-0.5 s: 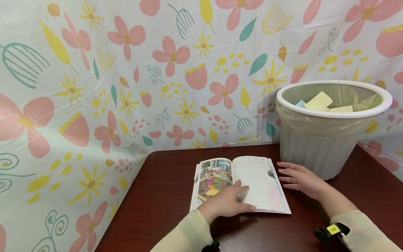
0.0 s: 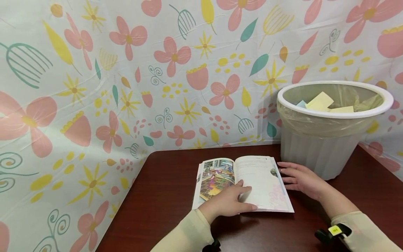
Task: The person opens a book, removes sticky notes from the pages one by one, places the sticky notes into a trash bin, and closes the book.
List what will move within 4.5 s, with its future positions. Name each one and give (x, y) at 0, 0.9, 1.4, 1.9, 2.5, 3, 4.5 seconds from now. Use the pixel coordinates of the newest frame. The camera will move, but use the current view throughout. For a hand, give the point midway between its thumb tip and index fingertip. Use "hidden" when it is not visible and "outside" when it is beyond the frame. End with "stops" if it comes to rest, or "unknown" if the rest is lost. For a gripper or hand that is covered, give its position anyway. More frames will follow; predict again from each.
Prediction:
illustrated paperback book: (241, 184) (236, 180) (229, 182) (228, 182) (225, 182) (225, 184) (226, 186)
right hand: (286, 166) (276, 156) (256, 153) (235, 161) (221, 185) (223, 193) (241, 179)

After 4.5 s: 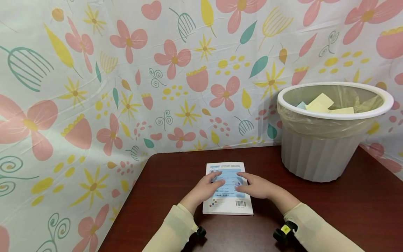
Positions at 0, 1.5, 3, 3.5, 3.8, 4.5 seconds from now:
illustrated paperback book: (227, 188) (226, 184) (254, 179) (270, 170) (260, 176) (235, 192)
left hand: (229, 176) (229, 180) (251, 183) (239, 172) (218, 168) (196, 167)
right hand: (242, 181) (247, 172) (268, 162) (271, 146) (254, 151) (219, 178)

